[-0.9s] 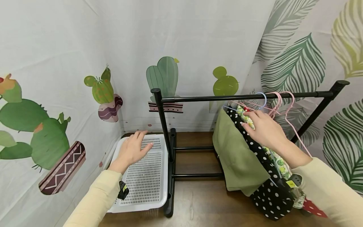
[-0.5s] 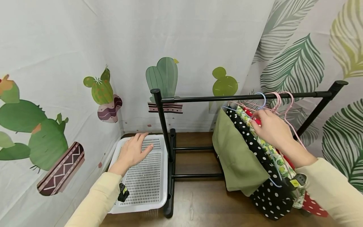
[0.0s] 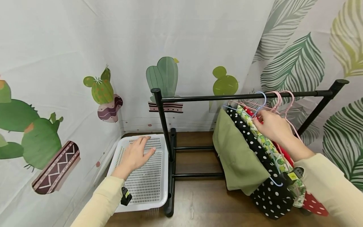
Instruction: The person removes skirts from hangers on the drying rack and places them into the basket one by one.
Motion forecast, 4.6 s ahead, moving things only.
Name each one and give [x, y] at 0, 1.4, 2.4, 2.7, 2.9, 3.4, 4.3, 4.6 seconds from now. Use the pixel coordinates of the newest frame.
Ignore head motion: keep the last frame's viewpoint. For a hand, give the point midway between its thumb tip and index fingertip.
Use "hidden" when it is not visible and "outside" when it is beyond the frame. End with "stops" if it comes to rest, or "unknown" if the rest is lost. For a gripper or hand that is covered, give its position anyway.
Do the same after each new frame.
light blue hanger: [257, 112] [256, 111] [254, 111] [253, 111] [253, 110] [251, 108] [249, 107] [247, 107]
left hand: [154, 143] [165, 151] [168, 151] [169, 151] [169, 151] [171, 152] [174, 152] [176, 153]
right hand: [257, 118] [258, 119] [256, 119] [255, 119] [255, 118] [253, 115] [251, 114] [249, 114]

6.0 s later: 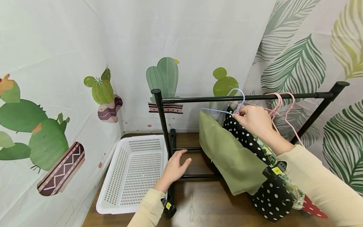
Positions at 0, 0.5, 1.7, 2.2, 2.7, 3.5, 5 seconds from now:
olive green skirt: [230, 156] [226, 156] [219, 155] [217, 156] [215, 154] [214, 154] [211, 152]
light blue hanger: [238, 110] [235, 110] [225, 111] [223, 111] [221, 110] [223, 108] [229, 108]
left hand: [191, 155] [191, 155] [193, 157] [197, 158] [198, 156] [197, 156] [189, 150]
right hand: [237, 117] [232, 117] [222, 117] [220, 117] [218, 116] [220, 114] [226, 112]

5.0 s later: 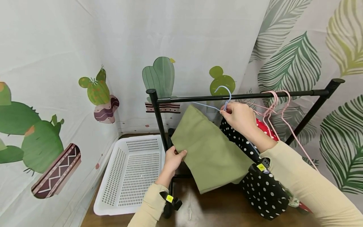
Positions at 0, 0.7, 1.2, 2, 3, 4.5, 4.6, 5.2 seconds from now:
olive green skirt: [209, 151] [207, 152] [206, 152] [203, 153] [197, 152] [192, 149] stops
left hand: [186, 150] [182, 142] [182, 144] [175, 148] [164, 152] [152, 150] [152, 150] [146, 150]
right hand: [223, 111] [225, 113] [225, 114] [225, 113] [229, 115] stops

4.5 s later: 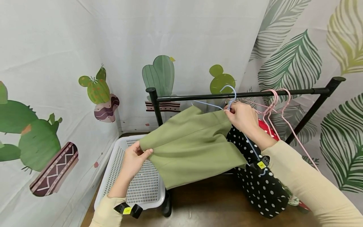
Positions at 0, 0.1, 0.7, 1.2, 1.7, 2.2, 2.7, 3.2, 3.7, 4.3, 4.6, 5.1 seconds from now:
olive green skirt: [192, 148] [191, 148] [189, 147] [187, 145] [186, 144] [187, 143] [188, 142] [187, 142] [186, 142] [180, 140] [172, 139] [155, 149]
left hand: [152, 149] [152, 149] [146, 149] [143, 147] [139, 142] [139, 142] [139, 142] [138, 139] [135, 140] [126, 136] [121, 134] [112, 129]

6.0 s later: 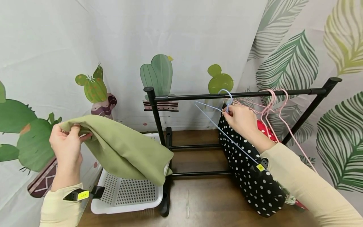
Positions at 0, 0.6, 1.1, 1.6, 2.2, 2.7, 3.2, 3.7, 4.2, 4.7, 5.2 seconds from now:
olive green skirt: [125, 149] [113, 148] [113, 147] [125, 151] [129, 156] [132, 163] [136, 164] stops
light blue hanger: [227, 108] [226, 108] [220, 110] [213, 110] [204, 109] [199, 110] [196, 110] [193, 110] stops
left hand: [77, 123] [69, 122] [82, 123] [99, 128] [115, 139] [126, 150] [134, 158] [140, 166] [140, 165] [141, 161] [144, 162]
right hand: [228, 114] [226, 114] [220, 115] [213, 115] [204, 113] [199, 113] [196, 113] [193, 113] stops

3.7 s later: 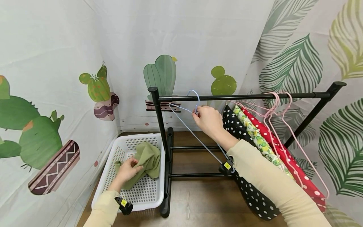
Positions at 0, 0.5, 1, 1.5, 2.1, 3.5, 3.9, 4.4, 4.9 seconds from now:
left hand: [141, 166] [141, 165] [143, 161] [146, 162] [149, 163] [161, 165] [163, 165] [165, 164] [170, 163]
right hand: [196, 114] [196, 115] [196, 116] [196, 117] [197, 118] [197, 121] [196, 120] [199, 120] [202, 125]

